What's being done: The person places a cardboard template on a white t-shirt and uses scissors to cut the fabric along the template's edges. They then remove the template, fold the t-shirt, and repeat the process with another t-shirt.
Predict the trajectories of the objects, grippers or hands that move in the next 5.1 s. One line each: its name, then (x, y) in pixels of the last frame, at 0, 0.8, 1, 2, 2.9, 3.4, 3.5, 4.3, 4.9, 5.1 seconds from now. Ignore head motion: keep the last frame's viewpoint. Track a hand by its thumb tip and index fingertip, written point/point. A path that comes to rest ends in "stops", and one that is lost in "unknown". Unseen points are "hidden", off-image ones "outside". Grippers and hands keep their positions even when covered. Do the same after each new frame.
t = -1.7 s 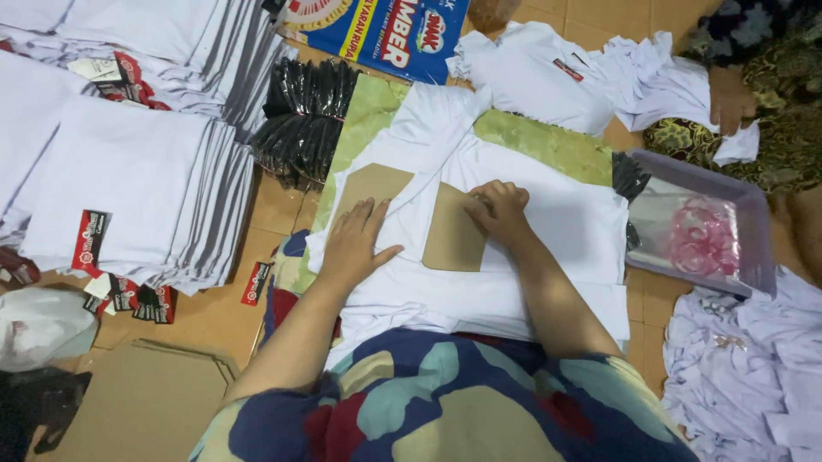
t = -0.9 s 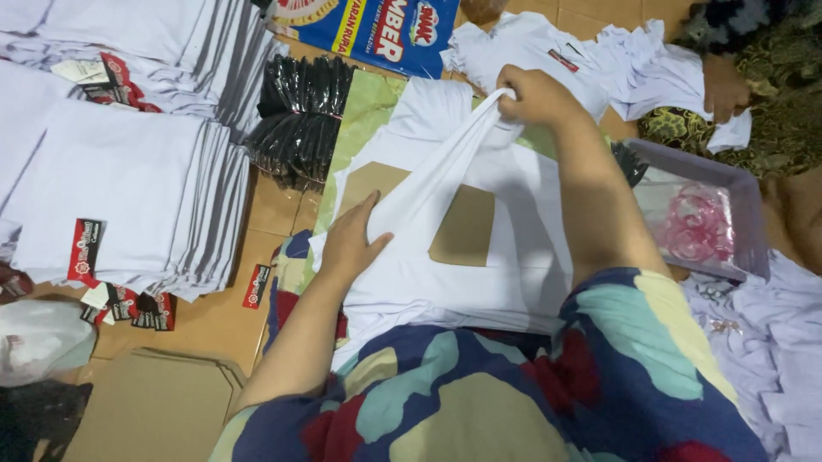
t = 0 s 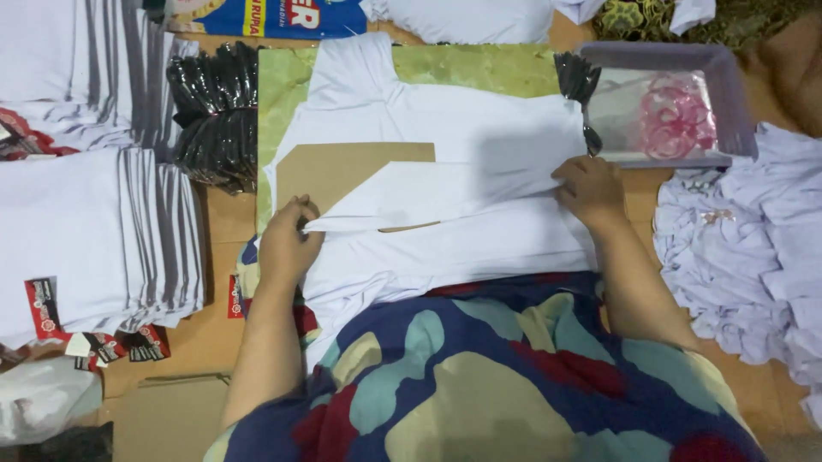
white t-shirt: (443, 199) (454, 196) (454, 194) (459, 192) (456, 190) (459, 193) (461, 192) (479, 186) (465, 176) (463, 174)
black-handled scissors: hidden hidden hidden (645, 285) (645, 285) (645, 285) (645, 285) (633, 284) (620, 280) (618, 283)
left hand: (319, 227)/(314, 222) (411, 206)/(415, 188) (418, 216)/(413, 179) (428, 226)/(418, 179) (428, 226)/(418, 180) (428, 227)/(418, 181) (430, 226)/(419, 180) (474, 185)/(474, 167) (572, 172)/(547, 171) (560, 173)/(545, 163)
right hand: (561, 191)/(559, 176) (550, 194)/(549, 189) (565, 189)/(563, 184) (584, 173)/(583, 174) (576, 180)/(593, 158) (493, 200)/(502, 169) (523, 191)/(542, 163) (604, 282)/(615, 283) (619, 290)/(631, 286) (616, 289)/(628, 287)

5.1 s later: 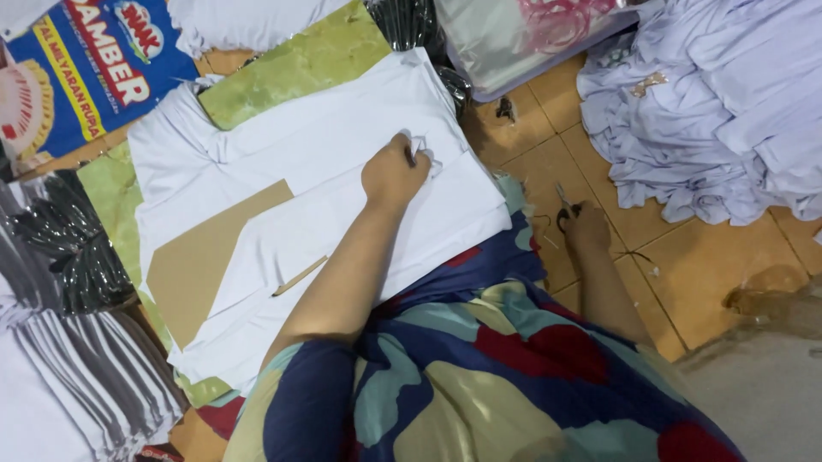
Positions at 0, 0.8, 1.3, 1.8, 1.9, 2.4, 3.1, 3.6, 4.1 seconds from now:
black-handled scissors: (566, 209) (528, 175) (462, 186) (444, 185) (444, 183) (447, 183) (457, 182) (448, 179) (448, 180)
left hand: (419, 155)/(406, 145) (410, 155)/(408, 147) (409, 165)/(411, 154) (411, 167)/(411, 158) stops
right hand: (565, 219)/(579, 209) (529, 181)/(534, 160) (462, 205)/(467, 181) (451, 202)/(450, 178) (450, 202)/(450, 178) (457, 196)/(452, 179) (467, 196)/(464, 178) (454, 195)/(451, 173) (459, 195)/(452, 174)

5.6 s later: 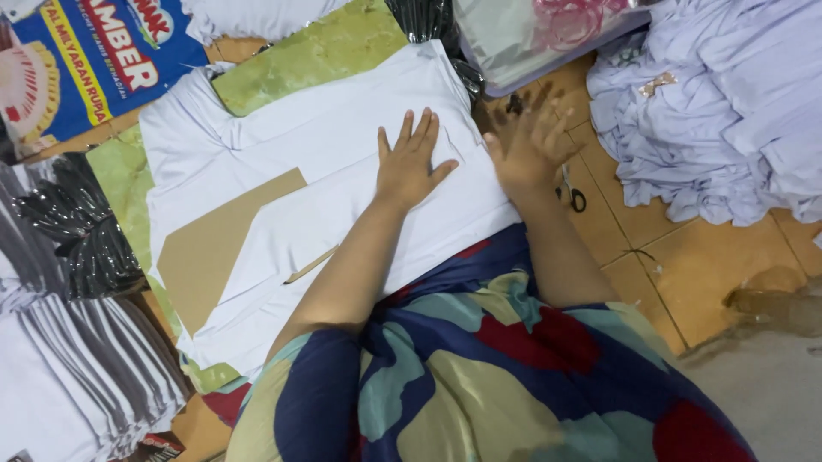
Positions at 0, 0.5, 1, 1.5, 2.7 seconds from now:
white t-shirt: (337, 195) (326, 209) (301, 236) (312, 217) (305, 223)
left hand: (456, 160)/(435, 118) (421, 162)/(405, 112) (234, 303)/(186, 275) (145, 216)/(147, 205) (144, 228)/(161, 226)
right hand: (487, 134)/(527, 107) (455, 174)/(453, 135) (412, 151)/(413, 115) (286, 173)/(295, 173) (289, 190)/(260, 147)

